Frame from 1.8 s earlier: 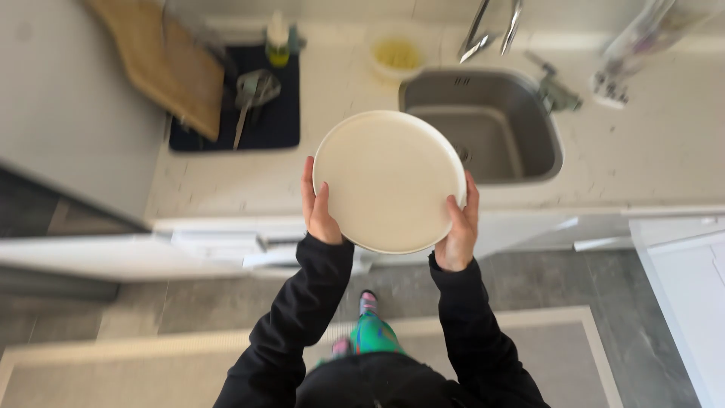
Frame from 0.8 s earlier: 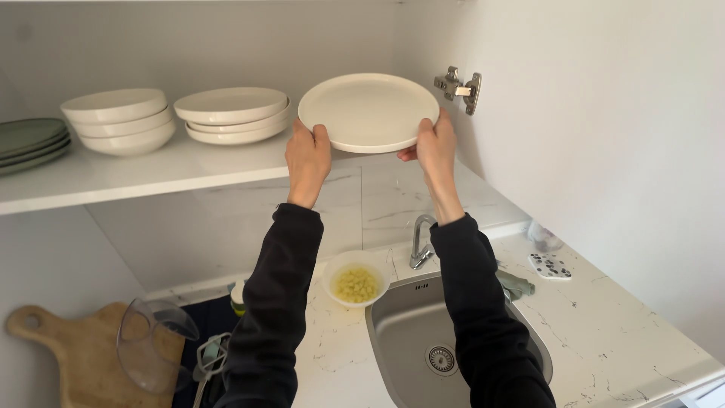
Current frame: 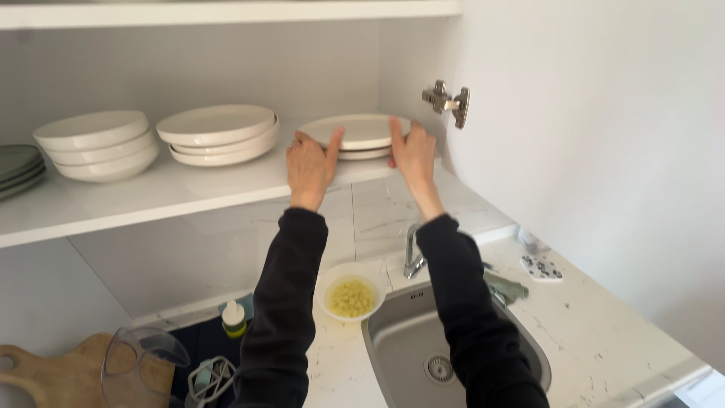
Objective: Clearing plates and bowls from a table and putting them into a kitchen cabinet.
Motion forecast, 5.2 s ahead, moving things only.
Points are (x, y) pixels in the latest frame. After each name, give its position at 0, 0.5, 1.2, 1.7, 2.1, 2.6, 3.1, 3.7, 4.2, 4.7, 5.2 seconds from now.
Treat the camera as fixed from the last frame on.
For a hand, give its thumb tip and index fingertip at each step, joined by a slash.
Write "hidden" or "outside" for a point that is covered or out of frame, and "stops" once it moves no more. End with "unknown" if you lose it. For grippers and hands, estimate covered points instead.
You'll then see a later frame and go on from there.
white dinner plate: (356, 130) (355, 125) (358, 160) stops
left hand: (341, 131)/(301, 138) (350, 147)/(309, 132) (353, 219)/(345, 185) outside outside unknown
right hand: (394, 121)/(403, 136) (363, 138)/(391, 127) (358, 230)/(357, 193) outside outside unknown

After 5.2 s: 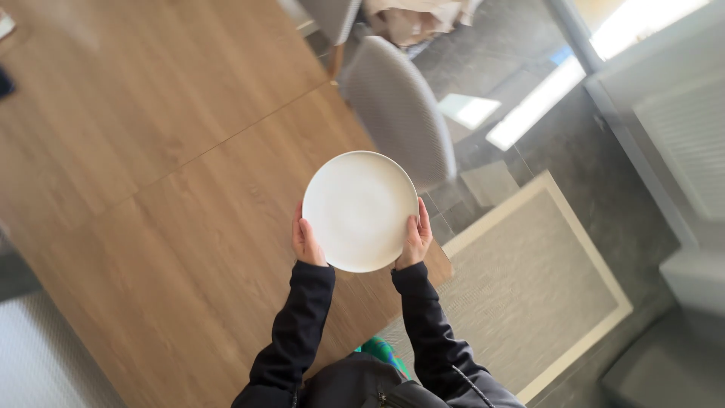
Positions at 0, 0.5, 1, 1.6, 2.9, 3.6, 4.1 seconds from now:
white dinner plate: (360, 211) (526, 390) outside outside hidden hidden hidden
left hand: (306, 221)/(302, 203) (442, 316)/(450, 294) outside outside unknown
right hand: (414, 217)/(422, 201) (524, 382)/(541, 372) outside outside unknown

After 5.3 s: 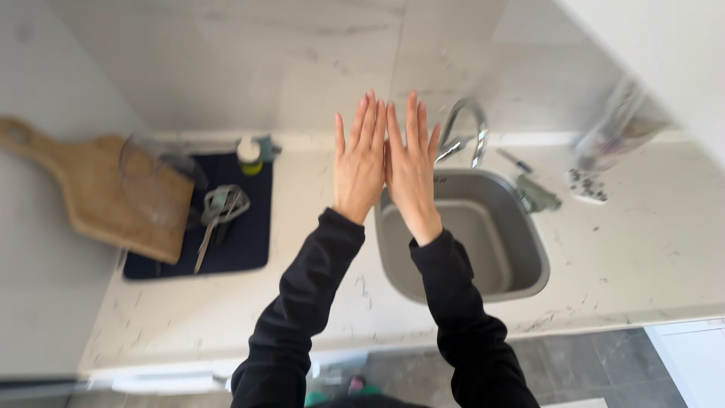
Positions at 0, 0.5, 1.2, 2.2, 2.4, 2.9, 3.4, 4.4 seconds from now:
white right-hinged cabinet door: (663, 51) (663, 51) outside outside outside outside stops
left hand: (385, 139)/(384, 103) (403, 185)/(417, 149) outside (296, 150)/(296, 105) (235, 130)/(215, 75) outside outside (210, 108)/(164, 61)
right hand: (390, 140)/(390, 103) (407, 189)/(421, 155) outside (309, 145)/(294, 113) (236, 139)/(202, 100) outside outside (233, 98)/(224, 40)

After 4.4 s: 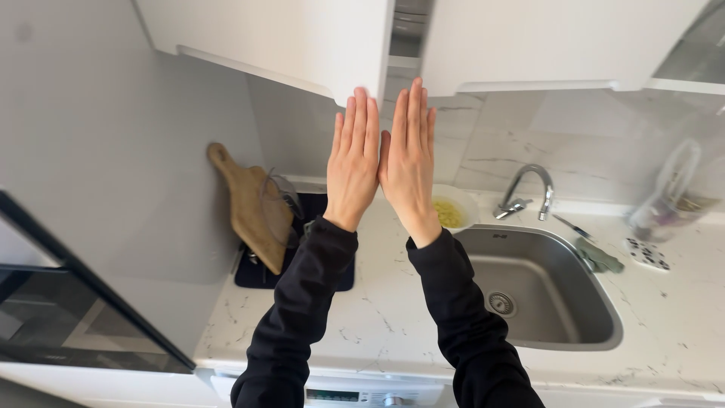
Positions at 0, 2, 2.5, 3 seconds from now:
left hand: (375, 131)/(372, 98) outside unknown
right hand: (388, 127)/(402, 91) outside outside outside

